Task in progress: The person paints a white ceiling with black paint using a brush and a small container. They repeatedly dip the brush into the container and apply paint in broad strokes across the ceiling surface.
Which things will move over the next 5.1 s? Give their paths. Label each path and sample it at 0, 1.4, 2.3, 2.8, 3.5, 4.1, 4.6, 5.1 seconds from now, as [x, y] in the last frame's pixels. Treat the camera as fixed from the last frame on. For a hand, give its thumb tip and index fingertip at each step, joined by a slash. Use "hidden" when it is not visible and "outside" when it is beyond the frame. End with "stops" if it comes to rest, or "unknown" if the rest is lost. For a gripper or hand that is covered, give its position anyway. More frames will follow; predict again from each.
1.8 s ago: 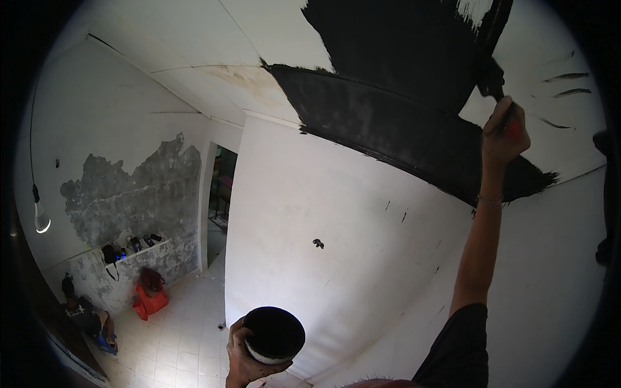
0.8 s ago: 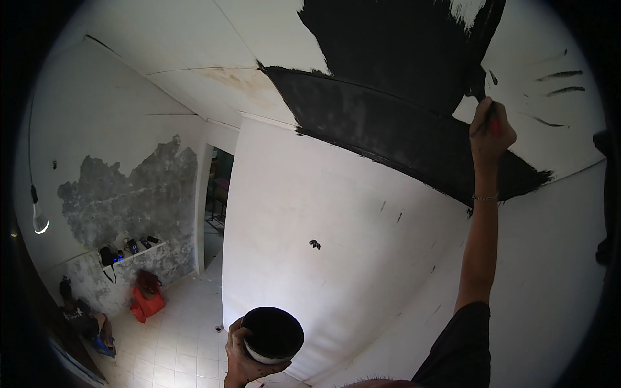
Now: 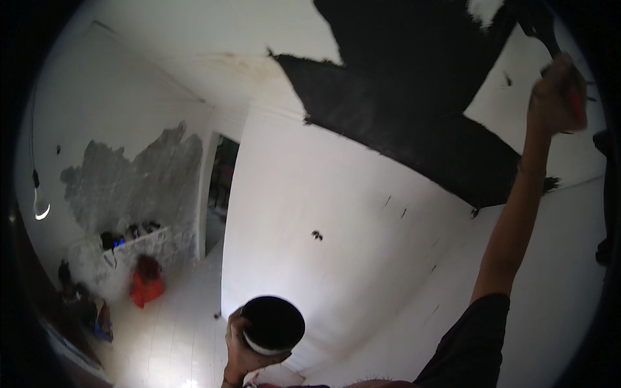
black paintbrush with red handle tip: [546, 37] [288, 287] [263, 296] [281, 275] [308, 230] [315, 209] [271, 294] [252, 307]
small white container of black paint: [273, 325] [258, 317] [256, 313] [257, 309] [250, 307] [248, 309] [240, 319] [228, 333]
left hand: [287, 353]/[250, 318] [284, 336]/[245, 316] [282, 333]/[246, 312] [282, 330]/[242, 309] [275, 328]/[234, 306] [273, 329]/[231, 308] [266, 333]/[229, 320] [255, 341]/[218, 336]
right hand: [558, 56]/[554, 55] [305, 261]/[312, 273] [250, 296]/[271, 299] [289, 252]/[302, 266] [335, 218]/[331, 205] [340, 201]/[344, 182] [284, 277]/[285, 283] [258, 286]/[261, 292]

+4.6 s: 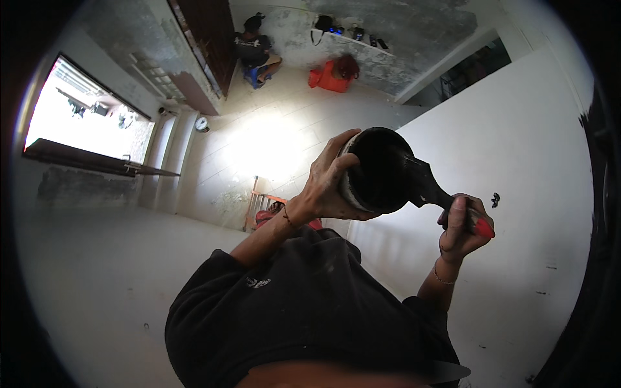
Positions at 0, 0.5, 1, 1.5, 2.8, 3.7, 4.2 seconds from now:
black paintbrush with red handle tip: [430, 191] [400, 176] [390, 197] [396, 203] [396, 194] [408, 199] [415, 209]
small white container of black paint: [376, 171] [350, 167] [346, 187] [350, 194] [351, 185] [356, 190] [365, 197]
left hand: [376, 208]/[366, 159] [359, 201]/[338, 159] [354, 220]/[332, 183] [355, 227]/[338, 187] [356, 220]/[339, 176] [357, 224]/[344, 181] [363, 233]/[353, 188]
right hand: [461, 196]/[452, 200] [431, 169]/[425, 177] [414, 188]/[409, 199] [415, 198]/[411, 206] [418, 184]/[414, 196] [436, 198]/[428, 212] [437, 207]/[431, 225]

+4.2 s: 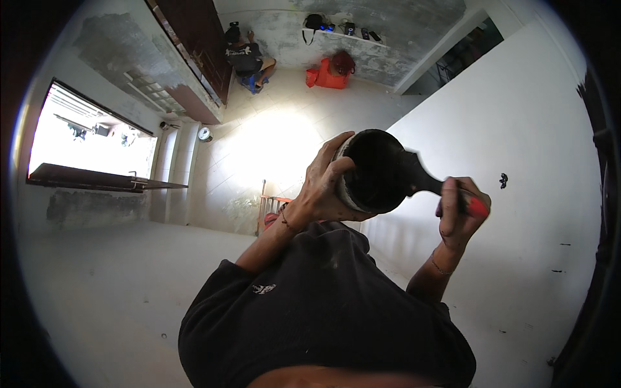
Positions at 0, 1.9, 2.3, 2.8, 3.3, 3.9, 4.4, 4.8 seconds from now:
small white container of black paint: [372, 172] [443, 215] [438, 215] [435, 213] [434, 216] [433, 212] [430, 210] [423, 204]
left hand: [373, 210]/[358, 162] [417, 246]/[439, 184] [413, 245]/[433, 186] [410, 243]/[431, 184] [409, 242]/[436, 187] [407, 240]/[433, 182] [401, 239]/[428, 179] [398, 233]/[422, 176]

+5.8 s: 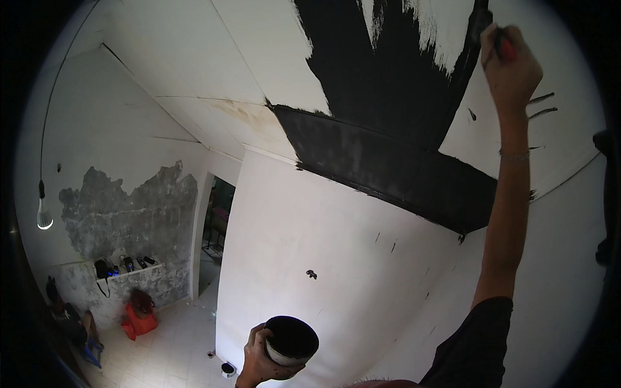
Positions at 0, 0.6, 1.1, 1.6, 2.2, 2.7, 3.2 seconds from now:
black paintbrush with red handle tip: [488, 26] [477, 59] [467, 82] [444, 137] outside [462, 6] [451, 33]
small white container of black paint: [290, 340] [287, 339] [280, 342] [272, 342] [254, 342] [231, 343] [243, 348]
left hand: [303, 364]/[271, 331] [301, 363]/[268, 330] [294, 366]/[261, 333] [285, 366]/[250, 336] [275, 365]/[229, 340] [257, 363]/[206, 344] [267, 365]/[212, 345]

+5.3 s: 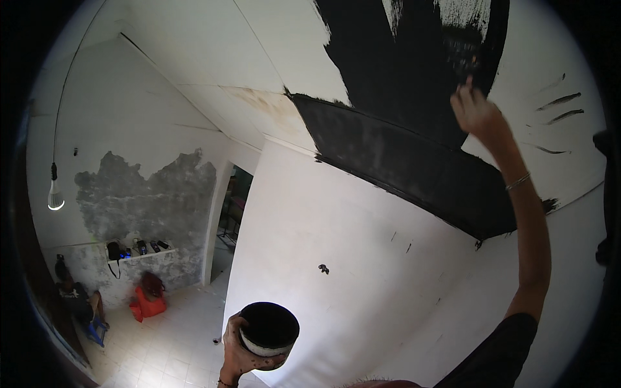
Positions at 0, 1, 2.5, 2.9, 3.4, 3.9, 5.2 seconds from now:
black paintbrush with red handle tip: [467, 70] [506, 4] outside [477, 66] [482, 27] outside outside
right hand: [463, 94]/[459, 91] [499, 13]/outside unknown

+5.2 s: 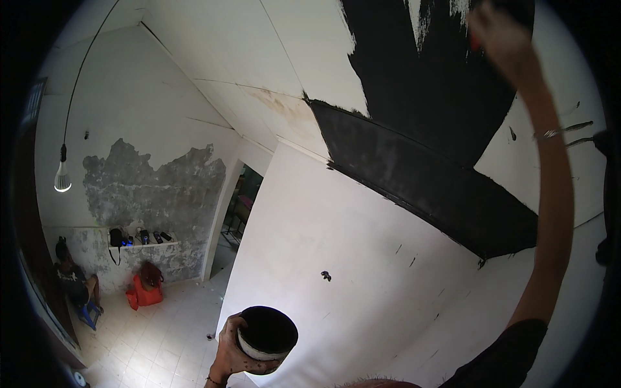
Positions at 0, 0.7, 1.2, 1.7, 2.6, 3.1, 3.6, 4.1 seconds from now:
black paintbrush with red handle tip: [485, 16] [485, 35] [482, 14] [489, 112] [459, 233] [305, 333] [217, 308] hidden
small white container of black paint: [267, 334] [266, 333] [266, 331] [257, 329] [277, 340] [272, 349] hidden hidden
left hand: [274, 363]/[244, 321] [271, 365]/[243, 321] [274, 364]/[243, 320] [267, 363]/[234, 320] [284, 368]/[260, 329] [287, 372]/[255, 346] [218, 364]/[178, 356] [209, 384]/outside
right hand: [485, 25]/[485, 26] [474, 15]/outside outside unknown

